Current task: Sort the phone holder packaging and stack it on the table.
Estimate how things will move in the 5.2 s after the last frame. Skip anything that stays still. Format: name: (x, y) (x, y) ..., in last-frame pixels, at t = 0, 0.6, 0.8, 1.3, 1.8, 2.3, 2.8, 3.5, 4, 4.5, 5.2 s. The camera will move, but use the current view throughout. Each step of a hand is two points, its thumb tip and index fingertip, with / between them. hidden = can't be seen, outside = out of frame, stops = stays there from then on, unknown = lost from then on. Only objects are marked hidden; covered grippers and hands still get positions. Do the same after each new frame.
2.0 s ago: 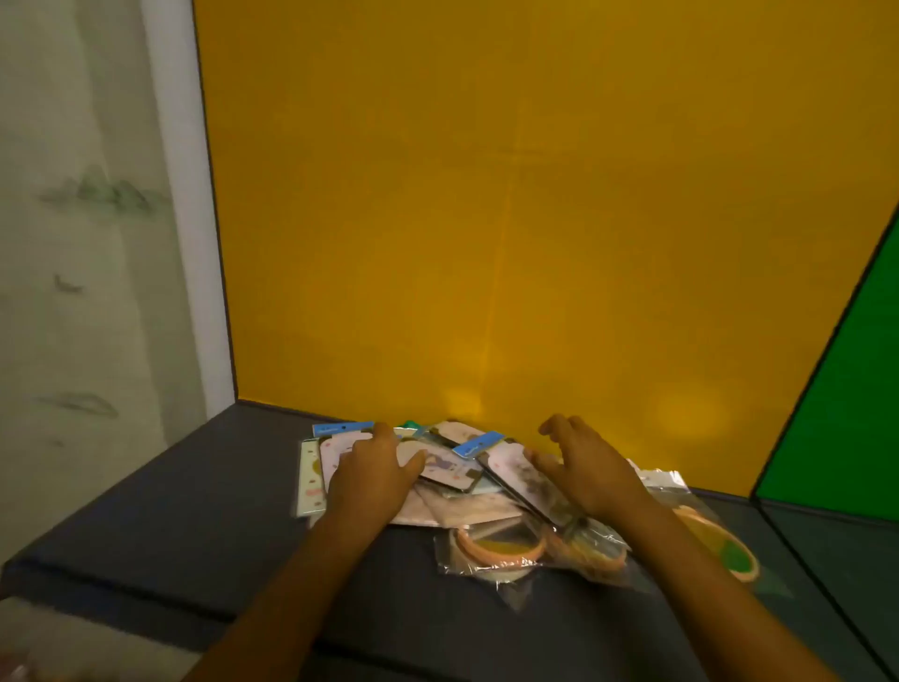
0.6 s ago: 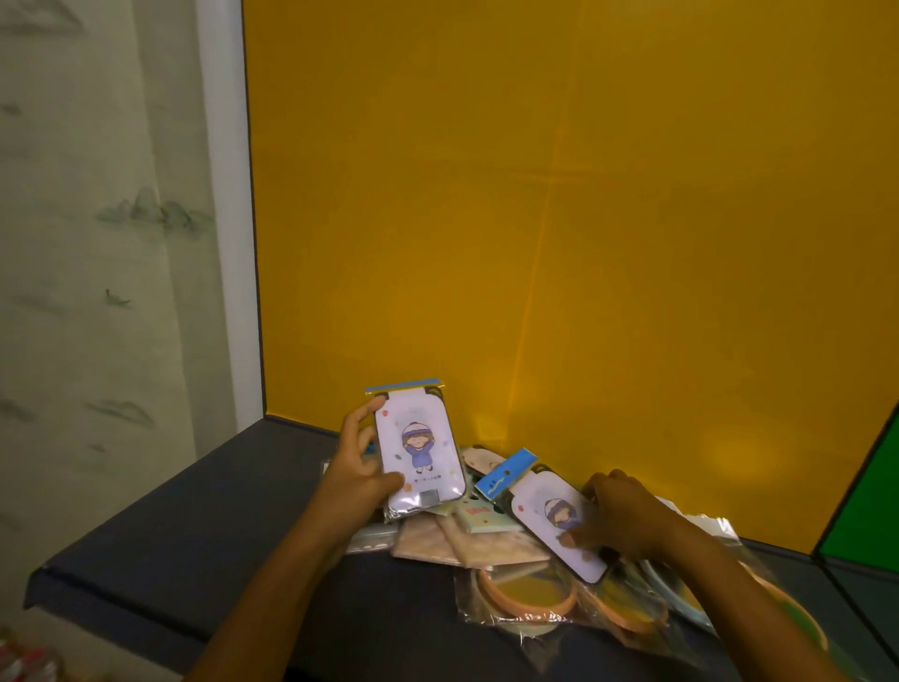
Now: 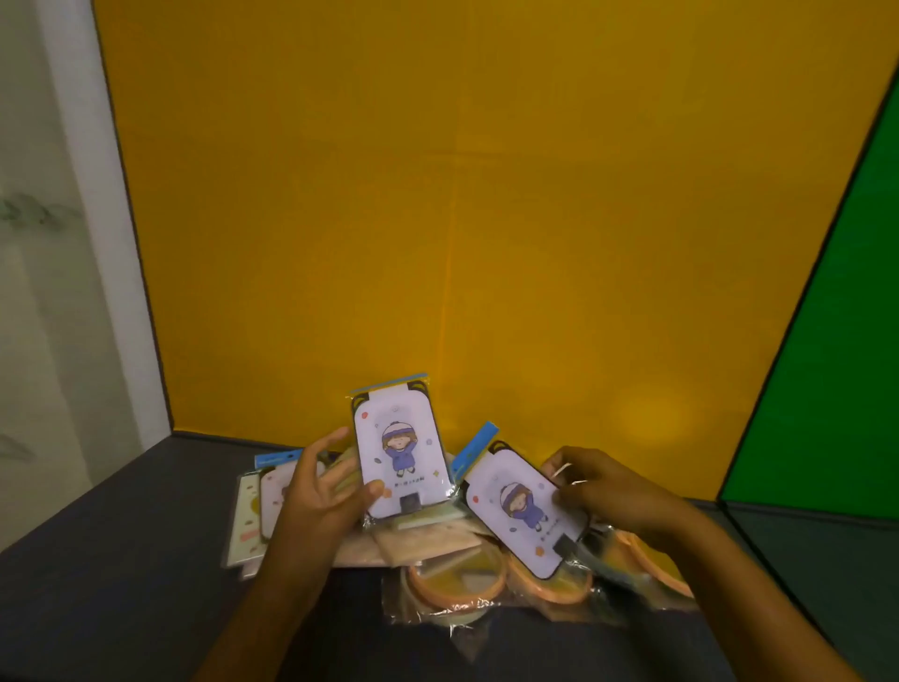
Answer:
lilac cartoon phone holder pack: (400, 449) (613, 462) (723, 474) outside (886, 561) outside (897, 578) hidden hidden hidden hidden
lilac cartoon phone holder pack: (521, 508) (767, 475) outside outside outside outside outside (877, 571) stops
left hand: (388, 488)/(355, 432) (586, 498)/(569, 449) (697, 512)/(670, 459) (880, 562)/(846, 518) (868, 571)/(845, 537) outside/(856, 546) (816, 553)/(777, 525) (808, 561)/(785, 539) (754, 544)/(726, 515) (600, 495)/(560, 479) (596, 489)/(541, 473)
right hand: (560, 490)/(547, 481) (812, 514)/(808, 491) outside outside outside outside outside outside (886, 563)/(868, 531) (715, 518)/(702, 478) (665, 503)/(660, 475)

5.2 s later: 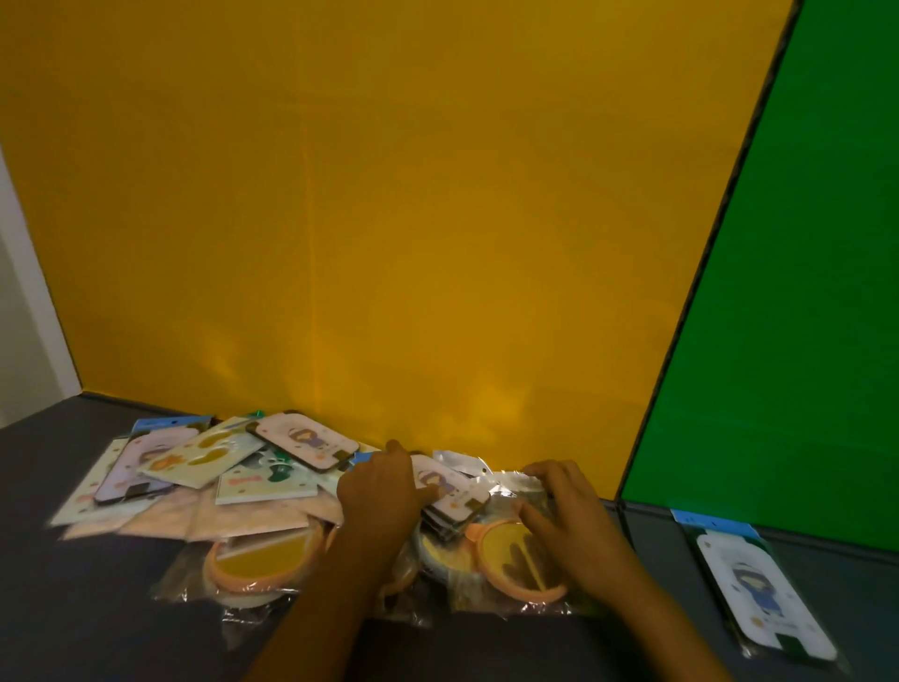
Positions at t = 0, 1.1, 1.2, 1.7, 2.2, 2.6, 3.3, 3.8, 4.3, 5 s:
lilac cartoon phone holder pack: (444, 487) (362, 469) (321, 457) (206, 433) (192, 422) (196, 417) (321, 436) (561, 502) (699, 560) (708, 561)
lilac cartoon phone holder pack: (306, 439) (306, 439) (306, 439) (306, 439) (305, 439) (307, 436) (447, 439) (725, 500) (815, 592) (775, 594)
left hand: (449, 478)/(399, 457) (337, 471)/(313, 456) (290, 462)/(288, 454) (174, 444)/(170, 425) (152, 429)/(157, 413) (148, 423)/(154, 408) (285, 442)/(285, 425) (539, 507)/(528, 481) (675, 559)/(678, 540) (685, 556)/(685, 539)
right hand: (517, 499)/(520, 468) (498, 492)/(500, 466) (477, 487)/(480, 462) (352, 444)/(358, 431) (295, 453)/(330, 433) (311, 442)/(334, 431) (485, 447)/(486, 440) (777, 546)/(772, 529) (868, 623)/(860, 613) (814, 608)/(822, 584)

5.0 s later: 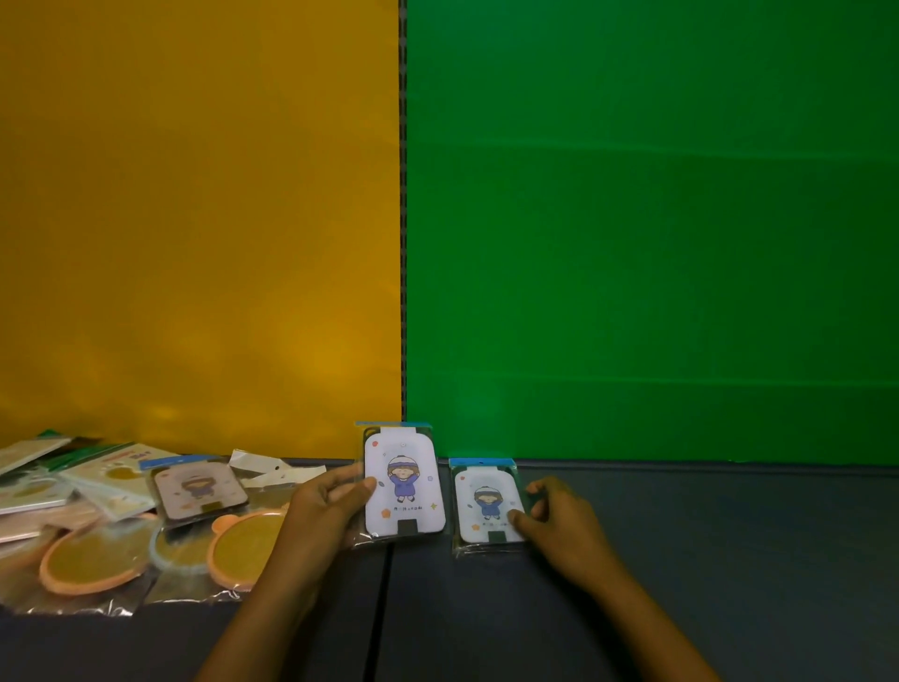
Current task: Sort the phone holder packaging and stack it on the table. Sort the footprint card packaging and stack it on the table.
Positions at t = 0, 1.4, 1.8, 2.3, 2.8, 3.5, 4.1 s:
lilac cartoon phone holder pack: (403, 481) (497, 500) stops
lilac cartoon phone holder pack: (198, 489) (198, 489) (198, 489) (198, 489) (203, 485) (15, 476) outside
left hand: (374, 479)/(377, 465) (420, 487)/(409, 472) (228, 511)/(216, 499) (182, 490)/(143, 479) (182, 490)/(157, 470) outside outside
right hand: (510, 507)/(525, 488) (500, 481)/(511, 447) (377, 490)/(389, 456) (288, 499)/(304, 465) (268, 487)/(278, 457) (178, 468)/(186, 451) (112, 497)/(165, 463)

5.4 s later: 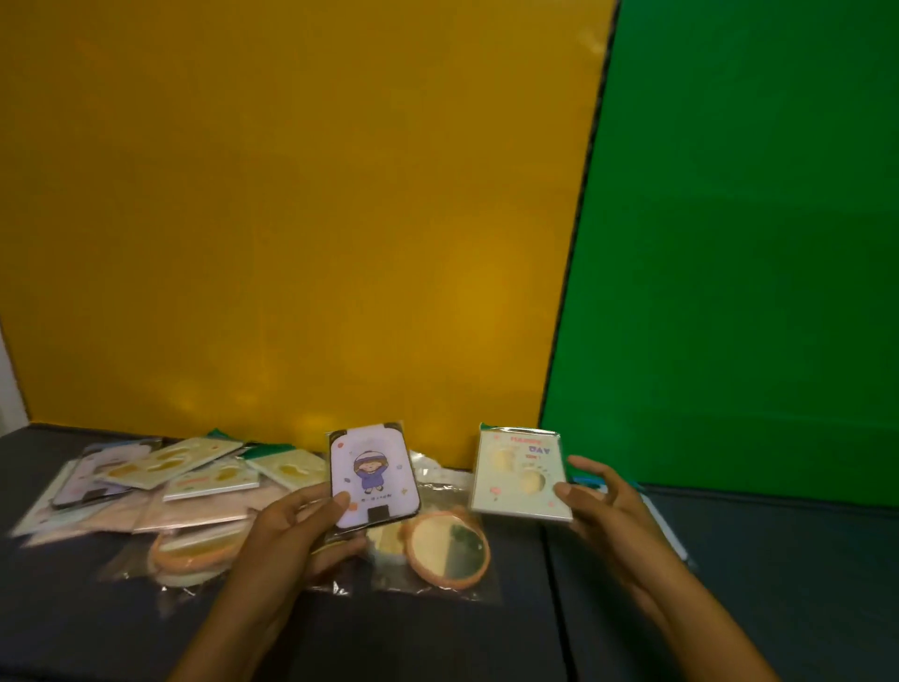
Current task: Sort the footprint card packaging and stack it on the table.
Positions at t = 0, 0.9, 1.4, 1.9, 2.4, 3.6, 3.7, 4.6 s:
lilac cartoon phone holder pack: (372, 475) (643, 518) (630, 518) stops
"Happy Day" footprint card pack: (521, 472) (838, 550) (795, 522) (830, 540) (821, 554) (875, 593) (875, 593) hidden
left hand: (353, 496)/(353, 482) (648, 536)/(636, 512) (640, 519)/(625, 500) (671, 512)/(668, 489) (737, 516)/(705, 484) (544, 618)/(505, 567) (485, 643)/(447, 588) (192, 561)/(166, 520)
right hand: (557, 490)/(565, 457) (877, 575)/(862, 542) (835, 541)/(824, 515) (863, 553)/(847, 528) (836, 566)/(819, 545) (674, 585)/(663, 522) (628, 595)/(620, 530) (354, 498)/(360, 458)

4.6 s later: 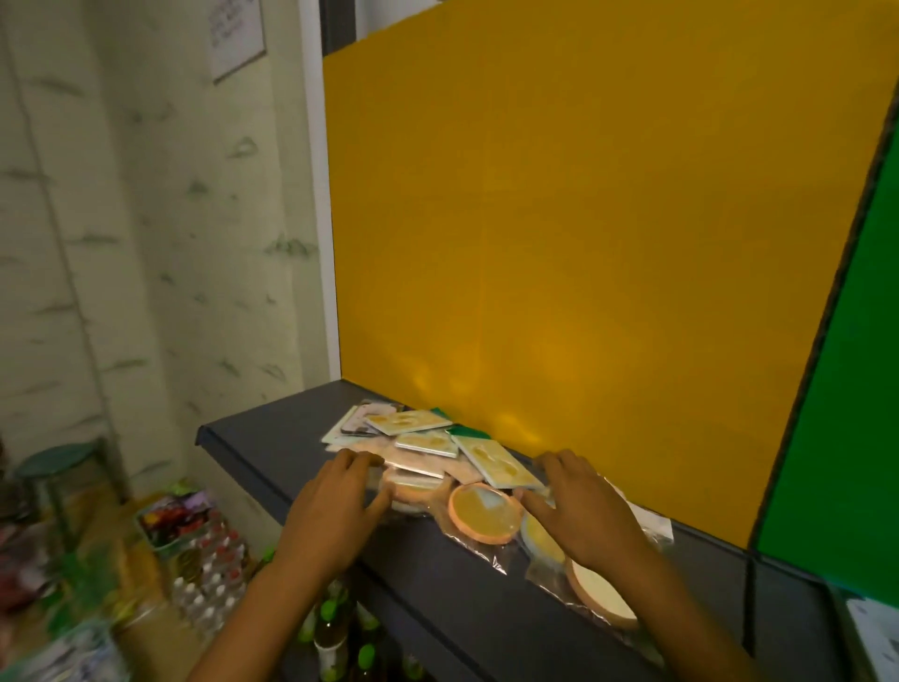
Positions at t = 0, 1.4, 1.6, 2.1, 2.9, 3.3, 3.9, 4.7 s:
lilac cartoon phone holder pack: (369, 418) (369, 418) (369, 418) (369, 418) (367, 416) (377, 408) (460, 418) outside
footprint card pack with heart: (409, 420) (414, 424) (410, 420) (325, 402) (281, 397) (289, 392) (364, 399) (591, 531)
left hand: (396, 480)/(387, 448) (406, 417)/(390, 410) (397, 409)/(391, 410) (303, 402)/(308, 409) (262, 400)/(263, 399) (267, 396)/(269, 395) (339, 401)/(346, 400) (549, 525)/(558, 509)
right hand: (516, 482)/(531, 453) (481, 423)/(499, 415) (486, 424)/(505, 414) (413, 407)/(428, 397) (341, 418)/(378, 413) (377, 399)/(380, 405) (469, 427)/(467, 418) outside

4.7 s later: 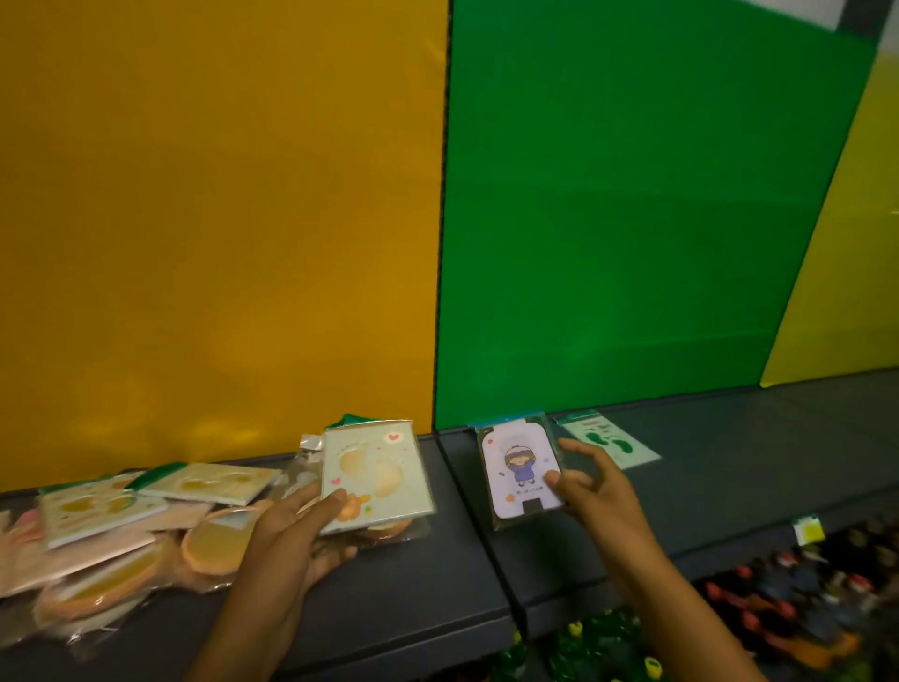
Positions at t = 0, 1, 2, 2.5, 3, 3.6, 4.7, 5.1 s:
lilac cartoon phone holder pack: (518, 468) (515, 420) (525, 434) stops
footprint card pack with heart: (374, 474) (417, 409) (491, 427) (585, 413) (616, 433) (615, 436) (615, 436) hidden
left hand: (347, 491)/(342, 475) (404, 412)/(400, 412) (498, 434)/(486, 431) (594, 419)/(589, 416) (621, 440)/(609, 427) (636, 438)/(611, 420) (282, 561)/(249, 531) (182, 555)/(148, 530)
right hand: (550, 475)/(556, 445) (536, 416)/(527, 410) (567, 429)/(555, 415) (662, 421)/(656, 404) (703, 425)/(695, 414) (685, 431)/(676, 414) (417, 499)/(416, 457) (322, 480)/(324, 448)

